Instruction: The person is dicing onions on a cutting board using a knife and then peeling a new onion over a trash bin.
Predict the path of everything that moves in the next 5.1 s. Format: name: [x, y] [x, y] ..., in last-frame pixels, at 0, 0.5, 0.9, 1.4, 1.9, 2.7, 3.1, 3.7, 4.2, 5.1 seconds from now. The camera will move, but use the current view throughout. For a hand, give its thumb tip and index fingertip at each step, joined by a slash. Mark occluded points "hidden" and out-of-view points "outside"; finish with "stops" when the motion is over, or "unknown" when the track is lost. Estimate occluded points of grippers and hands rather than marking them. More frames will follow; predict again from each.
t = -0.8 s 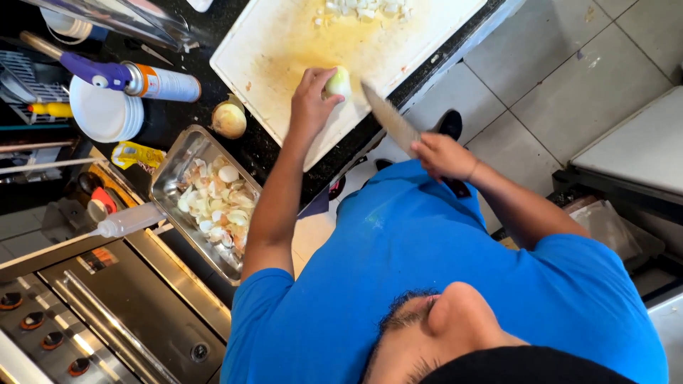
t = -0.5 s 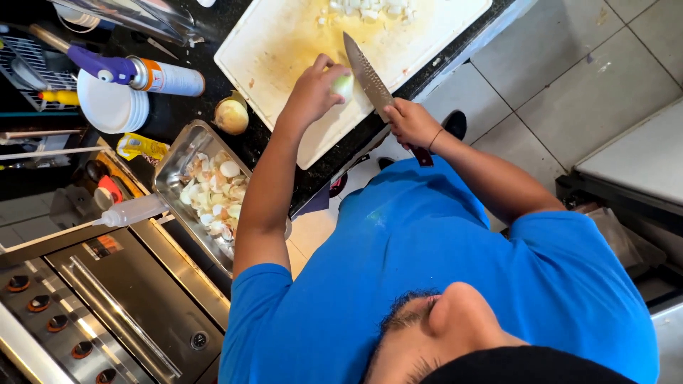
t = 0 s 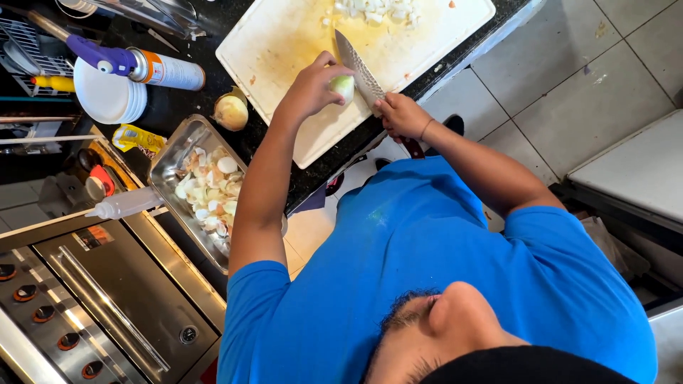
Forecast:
chef's knife with dark red handle: [376, 94] [371, 101] [351, 88] [360, 112] [384, 116] [349, 73] [356, 96] [354, 103] [374, 129] [390, 73]
peeled onion half: [340, 89] [338, 87] [334, 80] [337, 81] [336, 88] [336, 84] [333, 84] [335, 82] [338, 83] [322, 77]
left hand: [343, 103]/[353, 76] [344, 98]/[339, 68] [345, 91]/[333, 64] [348, 90]/[332, 65] [332, 97]/[335, 78] [337, 94]/[340, 72] [336, 94]/[336, 73] [338, 93]/[333, 71] [338, 95]/[332, 72] [329, 93]/[325, 59]
right hand: [375, 99]/[385, 112] [367, 105]/[378, 118] [347, 91]/[354, 108] [361, 118]/[370, 130] [387, 122]/[395, 137] [347, 76]/[357, 91] [356, 103]/[365, 116] [354, 105]/[362, 116] [375, 134]/[388, 147] [419, 80]/[419, 79]

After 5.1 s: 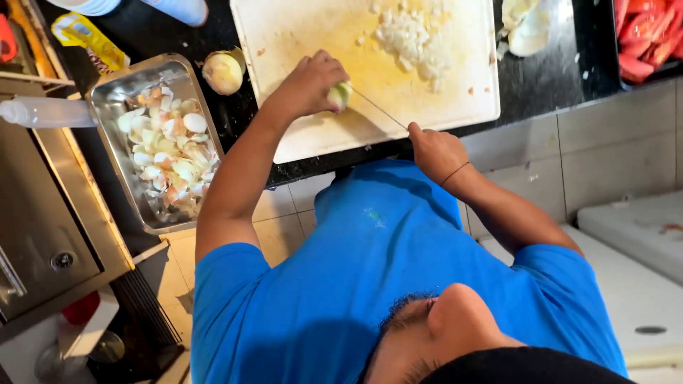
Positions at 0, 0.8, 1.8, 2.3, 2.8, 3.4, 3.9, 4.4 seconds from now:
chef's knife with dark red handle: [398, 123] [423, 127] [390, 116] [388, 114] [394, 122] [383, 115] [392, 125] [407, 135]
left hand: [337, 113]/[347, 80] [346, 113]/[350, 74] [337, 96]/[342, 80] [341, 97]/[343, 80] [333, 103]/[337, 77] [334, 97]/[342, 81] [331, 103]/[339, 79] [331, 108]/[339, 79]
right hand: [420, 142]/[420, 141] [450, 142]/[443, 138] [412, 134]/[418, 133] [421, 133]/[418, 133] [414, 140]/[421, 138] [407, 135]/[412, 134] [411, 142]/[417, 142] [427, 152]/[430, 151]

